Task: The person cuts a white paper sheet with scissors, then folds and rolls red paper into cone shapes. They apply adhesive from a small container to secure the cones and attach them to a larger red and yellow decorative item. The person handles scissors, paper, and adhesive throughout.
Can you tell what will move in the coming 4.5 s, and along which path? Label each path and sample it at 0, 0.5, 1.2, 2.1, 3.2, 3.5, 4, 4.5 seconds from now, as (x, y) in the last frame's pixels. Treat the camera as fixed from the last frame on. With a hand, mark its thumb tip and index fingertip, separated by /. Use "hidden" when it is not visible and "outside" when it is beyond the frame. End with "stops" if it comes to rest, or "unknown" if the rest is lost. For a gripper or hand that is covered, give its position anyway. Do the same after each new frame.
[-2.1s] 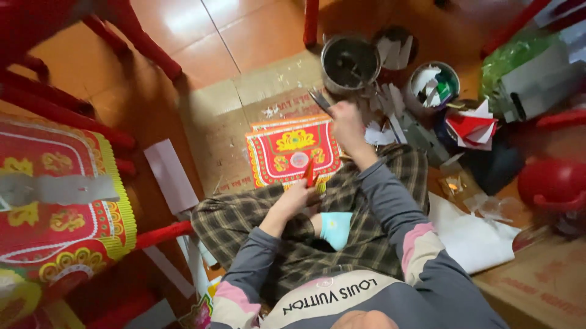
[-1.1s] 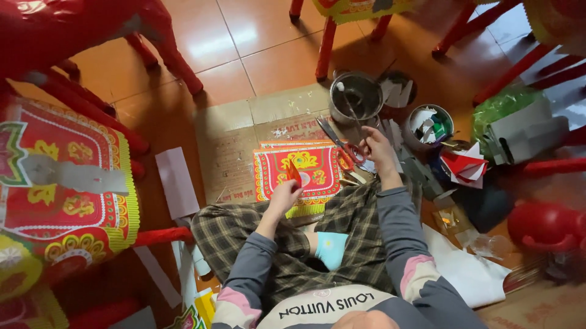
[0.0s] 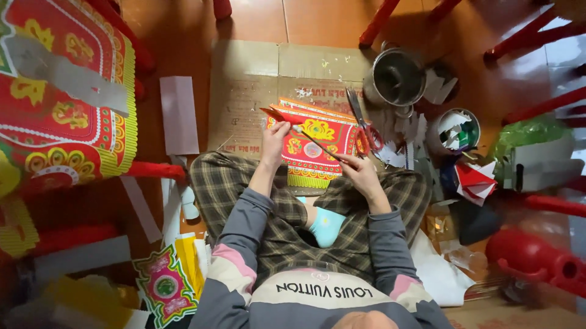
red paper cone: (274, 115) (280, 113) (279, 110) (284, 105) (272, 82) (259, 80) (246, 110) (317, 131)
red paper cone: (290, 117) (289, 122) (288, 119) (293, 112) (275, 85) (264, 83) (255, 116) (325, 131)
thin glue applicator stick: (321, 147) (324, 144) (325, 142) (365, 121) (410, 85) (424, 75) stops
decorated red and yellow paper horse: (403, 5) (403, 5) (403, 5) (403, 5) outside outside outside outside
left hand: (295, 126)/(295, 124) (289, 128)/(292, 128) (288, 132)/(292, 132) (292, 129)/(295, 131) (278, 98)/(280, 101) (271, 95)/(272, 96) (257, 125)/(259, 126) (323, 153)/(320, 153)
right hand: (339, 166)/(335, 156) (342, 160)/(338, 150) (346, 159)/(342, 152) (375, 138)/(375, 132) outside (349, 9)/outside (337, 90)/(337, 75) (337, 143)/(335, 126)

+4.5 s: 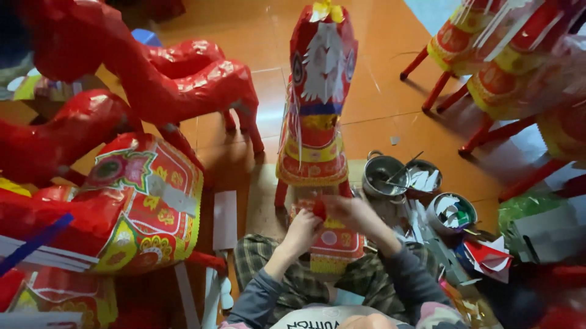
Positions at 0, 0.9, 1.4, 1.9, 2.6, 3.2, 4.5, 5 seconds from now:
red paper cone: (317, 210) (225, 145) outside outside outside (293, 1) (296, 2) hidden
red paper cone: (321, 208) (411, 91) outside outside (377, 4) (364, 7) (359, 11) hidden
left hand: (323, 226)/(321, 226) (254, 165)/(243, 146) (291, 9)/outside (302, 18)/outside (300, 29)/outside (307, 36)/(323, 7) (316, 17)/outside (303, 63)/(297, 62)
right hand: (328, 215)/(327, 204) (391, 116)/(401, 119) (351, 4)/(354, 11) (356, 38)/(343, 33) (349, 54)/(341, 29) (354, 46)/(344, 31) (370, 44)/(352, 27) unknown

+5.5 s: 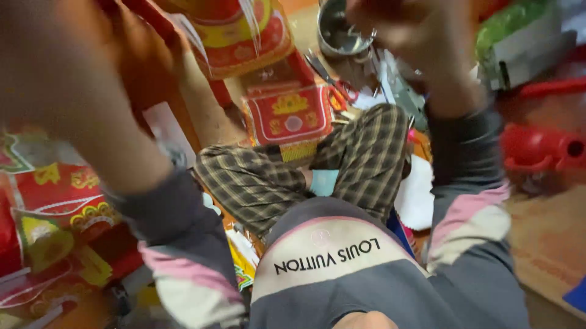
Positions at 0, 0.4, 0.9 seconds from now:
decorated red and yellow paper horse: (233, 23) (194, 5) (194, 5)
left hand: outside/(45, 145) (294, 153)/(297, 151) (313, 159)/(309, 160)

